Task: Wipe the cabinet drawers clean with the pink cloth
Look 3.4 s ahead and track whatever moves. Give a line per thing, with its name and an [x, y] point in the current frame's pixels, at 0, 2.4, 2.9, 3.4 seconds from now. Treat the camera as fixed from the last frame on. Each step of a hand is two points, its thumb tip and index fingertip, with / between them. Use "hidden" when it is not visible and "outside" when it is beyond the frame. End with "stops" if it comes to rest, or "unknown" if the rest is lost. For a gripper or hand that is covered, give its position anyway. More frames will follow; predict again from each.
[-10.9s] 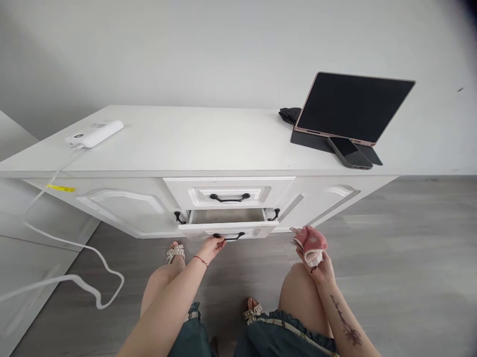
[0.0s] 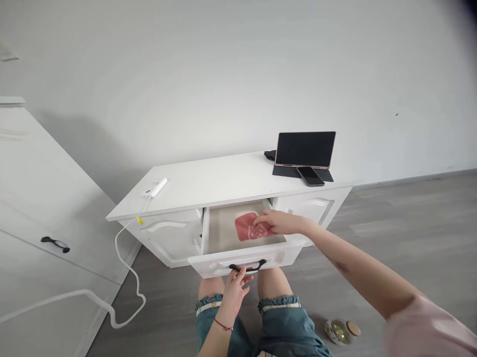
pink cloth: [251, 226] [281, 261] [245, 266] [204, 271]
left hand: [246, 266]/[244, 272] [250, 273]/[246, 270] [243, 280]/[242, 276] [223, 305]/[220, 308]
right hand: [275, 230]/[256, 229] [287, 269]/[283, 262] unknown

